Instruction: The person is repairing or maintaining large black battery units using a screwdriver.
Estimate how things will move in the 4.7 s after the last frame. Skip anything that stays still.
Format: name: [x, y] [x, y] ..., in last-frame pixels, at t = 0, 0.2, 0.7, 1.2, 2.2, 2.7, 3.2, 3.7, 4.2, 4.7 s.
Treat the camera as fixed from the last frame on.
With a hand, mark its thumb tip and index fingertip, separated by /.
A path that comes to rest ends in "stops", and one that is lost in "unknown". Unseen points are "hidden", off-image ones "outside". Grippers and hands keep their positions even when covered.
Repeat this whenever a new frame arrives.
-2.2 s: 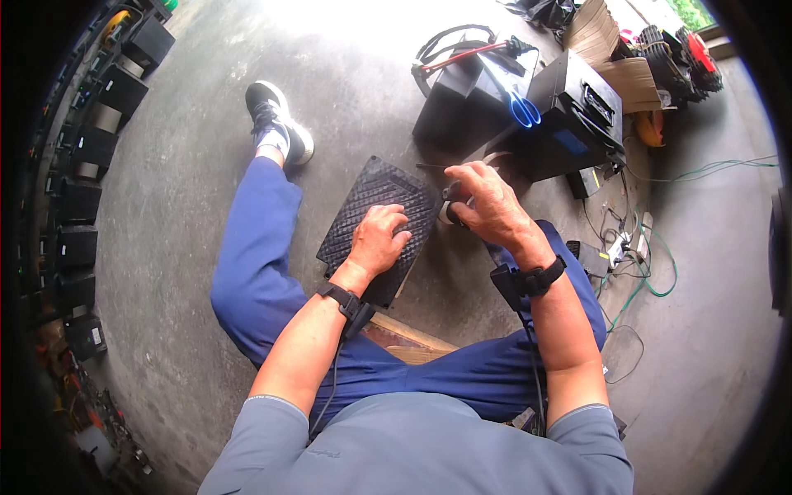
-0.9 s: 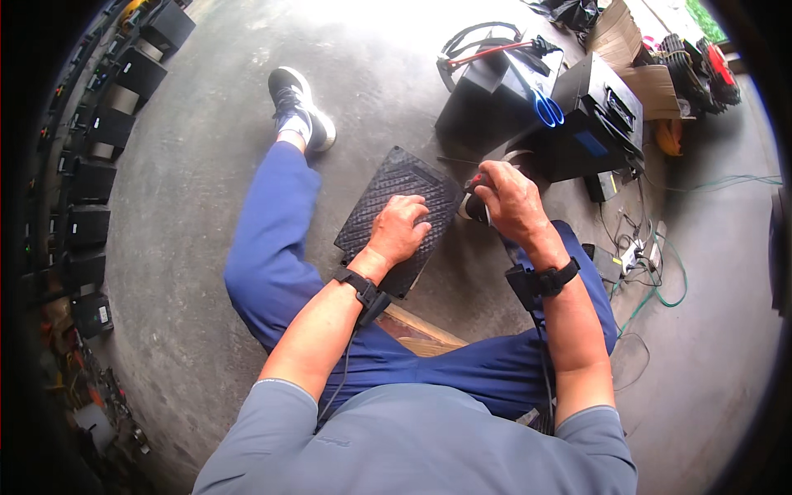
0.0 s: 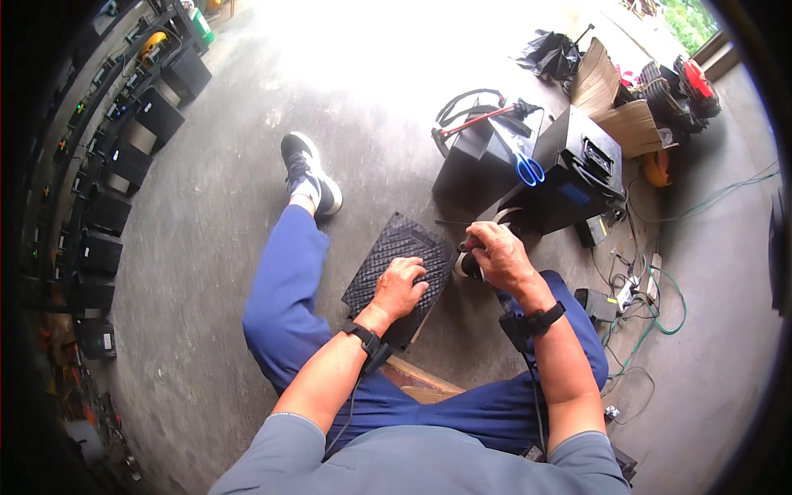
right hand: [471, 252]/[472, 232] [471, 252]/[474, 232] [468, 253]/[465, 230] [478, 253]/[467, 225] [495, 249]/[492, 216] [473, 251]/[472, 215] [464, 247]/[472, 227] [463, 252]/[463, 230] [472, 253]/[469, 233] [472, 251]/[467, 234]

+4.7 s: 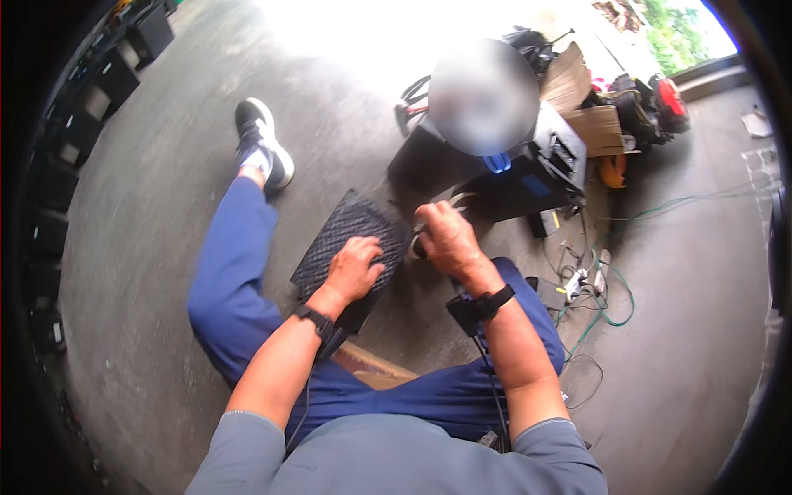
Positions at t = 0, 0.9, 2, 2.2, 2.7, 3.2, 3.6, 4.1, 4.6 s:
screwdriver with black and red handle: [421, 226] [427, 224] [429, 224] [435, 222] [446, 219] [425, 227] stops
right hand: [426, 234]/[423, 216] [429, 227]/[423, 206] [427, 229]/[430, 210] [438, 225]/[441, 207] [453, 220]/[457, 203] [428, 231]/[430, 217] [424, 227]/[428, 216] [430, 228]/[428, 214] [428, 226]/[420, 206]

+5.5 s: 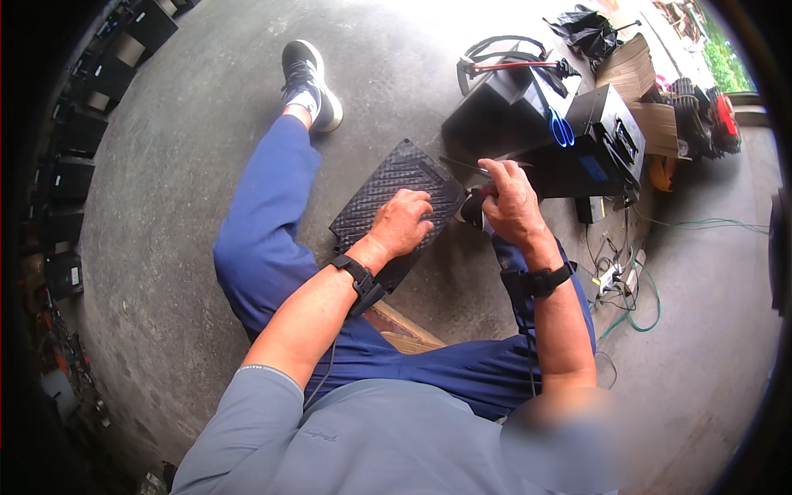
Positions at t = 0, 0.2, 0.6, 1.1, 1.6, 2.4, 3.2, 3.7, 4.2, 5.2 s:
screwdriver with black and red handle: [484, 189] [482, 190] [485, 192] [487, 187] [488, 188] [486, 185] [507, 186] [489, 187] [482, 189] hidden
right hand: [480, 191]/[484, 167] [478, 192]/[483, 166] [479, 195]/[483, 168] [486, 198]/[492, 162] [504, 199]/[514, 158] [479, 195]/[495, 167] [514, 191]/[524, 171] [490, 196]/[499, 175] [482, 196]/[494, 178] [474, 183]/[497, 184]

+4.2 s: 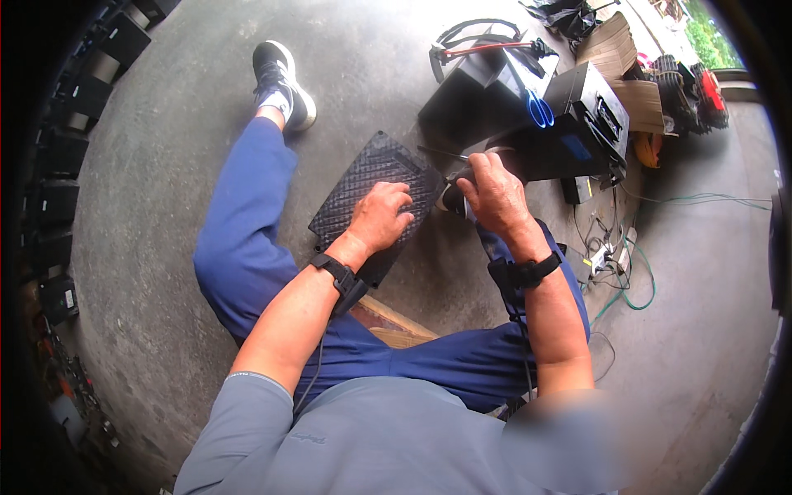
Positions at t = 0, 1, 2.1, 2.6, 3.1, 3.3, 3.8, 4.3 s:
right hand: [462, 183]/[473, 164] [453, 171]/[477, 170] [451, 179]/[456, 165] [461, 186]/[458, 158] [462, 190]/[458, 154] [450, 183]/[464, 146] [459, 189]/[471, 138] [507, 190]/[521, 145]

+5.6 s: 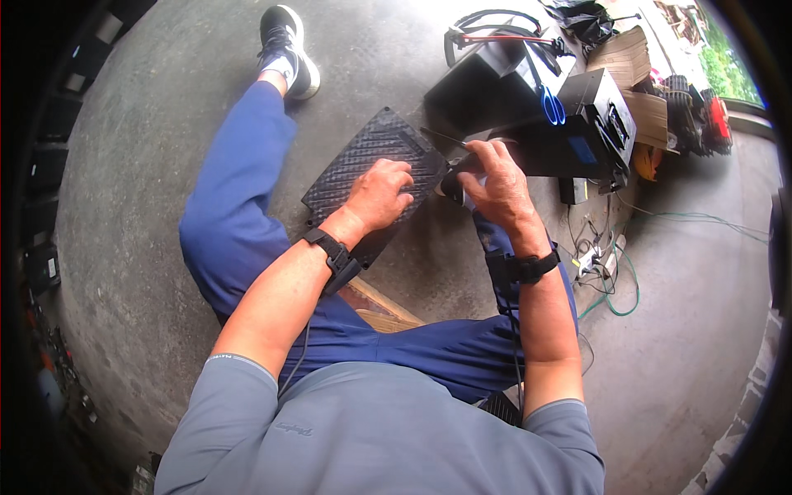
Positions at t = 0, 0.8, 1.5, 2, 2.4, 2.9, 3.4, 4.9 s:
left hand: [408, 198]/[408, 185] [408, 198]/[408, 185] [408, 199]/[408, 186] [408, 200]/[408, 185] [408, 199]/[408, 184] [408, 199]/[407, 184] [408, 199]/[408, 184] [394, 158]/[396, 155]
right hand: [463, 172]/[470, 148] [474, 171]/[472, 145] [472, 168]/[471, 144] [470, 169]/[472, 142] [462, 169]/[469, 139] [472, 167]/[471, 143] [489, 171]/[487, 150] [484, 169]/[488, 160]

